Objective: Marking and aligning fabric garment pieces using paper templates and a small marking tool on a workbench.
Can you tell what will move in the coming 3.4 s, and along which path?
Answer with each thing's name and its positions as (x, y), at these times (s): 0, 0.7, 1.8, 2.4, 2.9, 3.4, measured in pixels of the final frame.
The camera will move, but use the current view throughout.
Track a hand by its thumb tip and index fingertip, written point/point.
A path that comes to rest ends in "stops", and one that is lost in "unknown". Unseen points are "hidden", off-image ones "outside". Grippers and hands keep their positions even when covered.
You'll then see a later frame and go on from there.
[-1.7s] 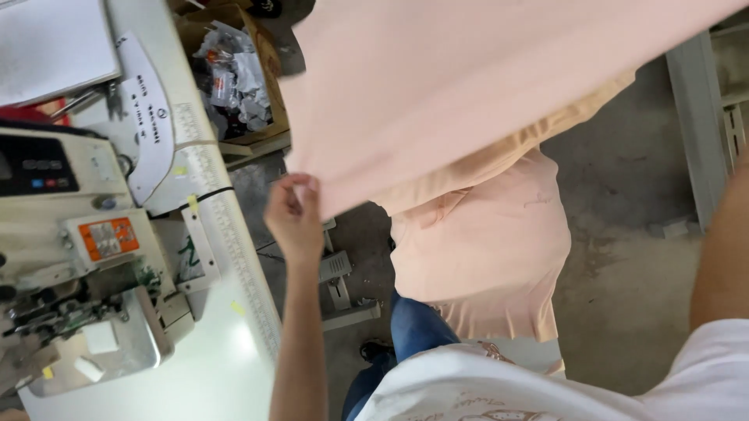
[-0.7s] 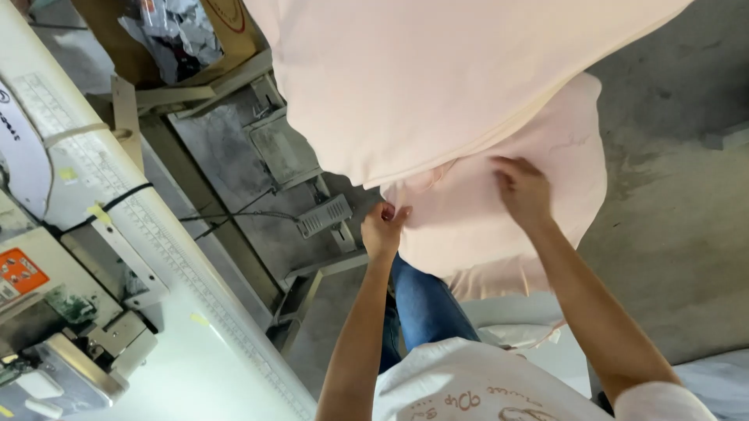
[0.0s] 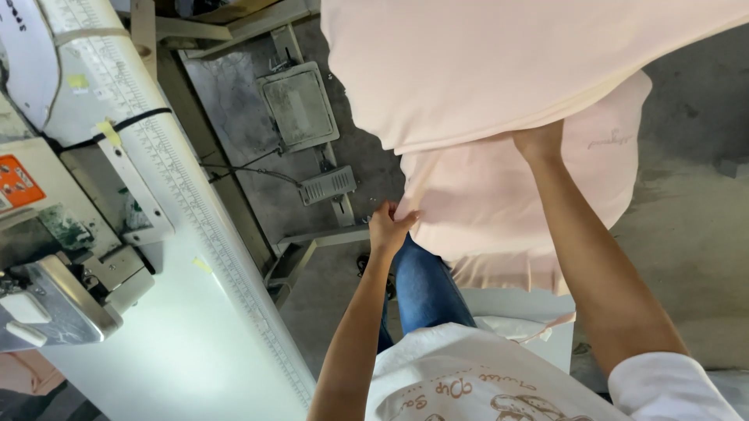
pink fabric garment panel with embroidered logo: (509, 196) (495, 191) (614, 326) (583, 231) (551, 133) (559, 116)
left hand: (418, 213)/(403, 213) (409, 210)/(397, 188) (462, 347)/(505, 339) unknown
right hand: (502, 111)/(508, 111) (522, 141)/(514, 136) unknown

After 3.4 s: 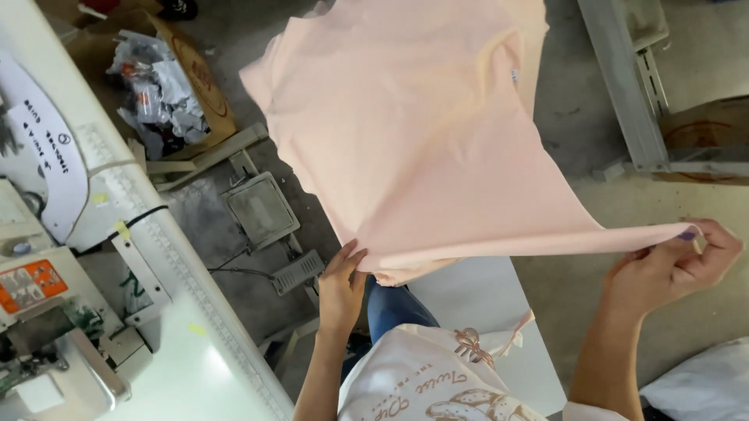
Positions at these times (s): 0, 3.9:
pink fabric garment panel with embroidered logo: (439, 152) outside
left hand: (364, 266)/(365, 250) outside
right hand: (695, 234)/(684, 236) (240, 312)/(220, 312)

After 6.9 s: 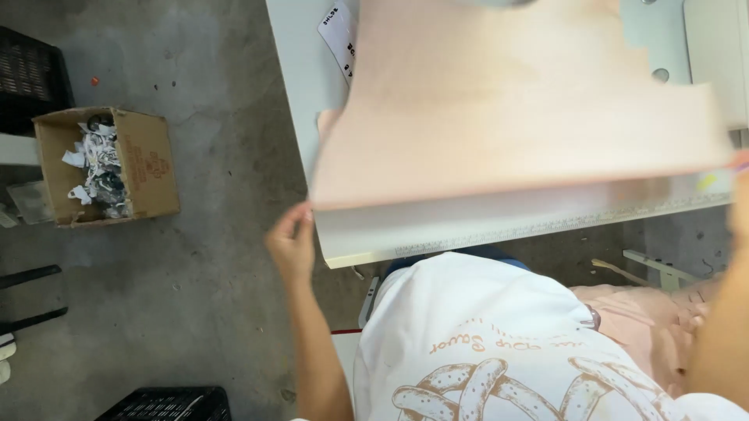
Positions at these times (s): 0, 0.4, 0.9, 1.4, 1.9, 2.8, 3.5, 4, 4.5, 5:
pink fabric garment panel with embroidered logo: (503, 111) (493, 123) (478, 149) (471, 140) stops
curved paper template: (342, 44) (342, 44) (342, 47) (344, 52) outside (641, 82) (618, 76) (631, 73) (628, 75) (615, 86)
left hand: (308, 213)/(308, 204) (383, 188)/(370, 159) (353, 78)/(323, 72) (349, 51)/(318, 46) outside (585, 66)/(574, 58) (553, 59)/(546, 55) (591, 43)/(582, 45) (593, 48)/(603, 27) (596, 55)/(601, 43)
right hand: (740, 159)/(728, 156) (566, 155)/(602, 126) (570, 73)/(570, 62) (515, 69)/(528, 31) (506, 60)/(525, 20) (624, 147)/(621, 150) (636, 156)/(639, 147) (637, 154)/(637, 149) (638, 161)/(659, 139) (636, 163)/(657, 141)

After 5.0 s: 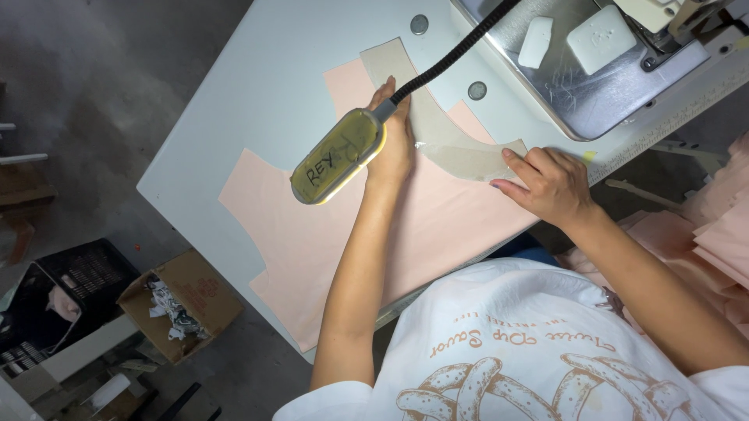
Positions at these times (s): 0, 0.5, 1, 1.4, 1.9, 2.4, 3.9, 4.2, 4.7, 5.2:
curved paper template: (433, 129) (453, 143) (453, 143) (453, 143) (453, 143) (453, 143) (453, 143) (453, 143) (420, 114) (464, 92)
small white tailor's chalk: hidden (508, 184) (457, 185) (486, 187) (469, 149) hidden (407, 149) (469, 161) hidden hidden
left hand: (405, 105)/(404, 90) (475, 159)/(424, 117) (475, 160)/(426, 110) (473, 162)/(422, 106) (468, 165)/(424, 101) (480, 160)/(439, 103) (411, 127)/(406, 75) (413, 133)/(385, 89) (326, 315)/(294, 311) (319, 321)/(290, 317)
right hand: (496, 183)/(505, 153) (518, 189)/(495, 168) (464, 186)/(459, 185) (494, 183)/(506, 197) (478, 150)/(473, 141) (392, 89)/(385, 90) (412, 150)/(413, 153) (471, 159)/(465, 157) (421, 141)/(428, 117) (464, 99)/(470, 98)

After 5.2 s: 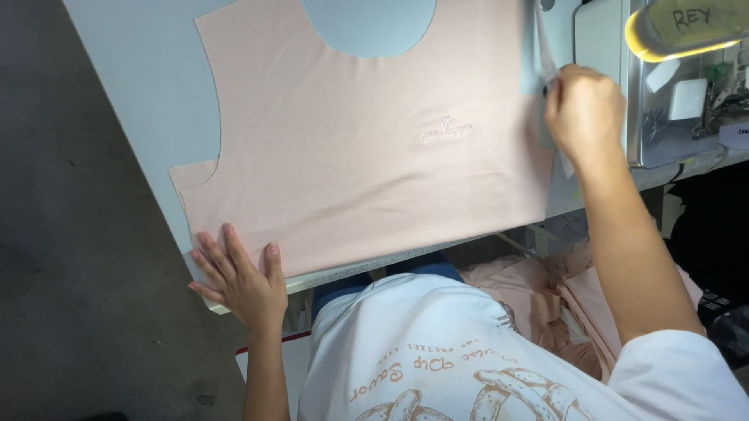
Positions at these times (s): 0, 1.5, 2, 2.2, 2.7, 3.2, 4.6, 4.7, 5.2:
curved paper template: (550, 82) (552, 98) (548, 98) (548, 98) (549, 93) (551, 87) (548, 88) (547, 88) (539, 91)
left hand: (273, 247)/(227, 228) (489, 73)/(474, 75) (475, 101)/(478, 41) (473, 89)/(486, 44) (473, 56)/(490, 38) (484, 68)/(493, 3) (479, 68)/(484, 36) (478, 69)/(483, 36) (485, 100)/(486, 42)
right hand: (560, 86)/(562, 89) (512, 177)/(541, 140) (513, 178)/(541, 141) (512, 179)/(540, 142) (515, 176)/(542, 138) (514, 178)/(536, 141) (528, 177)/(540, 145) (527, 178)/(539, 147) (545, 167)/(544, 149)

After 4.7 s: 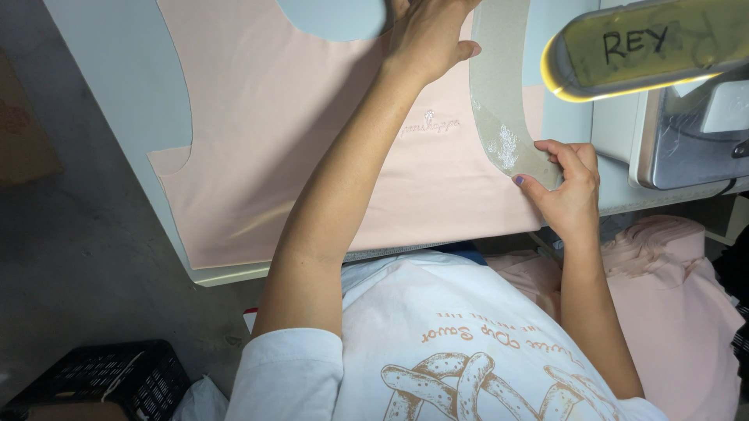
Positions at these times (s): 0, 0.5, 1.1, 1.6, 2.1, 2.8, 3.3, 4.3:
curved paper template: (497, 96) (488, 99) (452, 85) (452, 85) (452, 85) (464, 89) (181, 143) (88, 170)
small white tailor's chalk: hidden hidden (478, 96) (471, 118) (519, 122) hidden hidden hidden
left hand: (473, 49)/(480, 8) (484, 85)/(487, 15) (489, 72)/(507, 17) (488, 82)/(503, 20) (490, 69)/(499, 20) (227, 196)/(179, 170) (188, 274)/(149, 244) (217, 247)/(173, 218)
right hand: (520, 180)/(538, 145) (539, 170)/(541, 149) (486, 101)/(478, 87) (476, 121)/(474, 126) (525, 123)/(515, 113) (487, 130)/(524, 101) (302, 128)/(303, 125) (262, 130)/(264, 127)

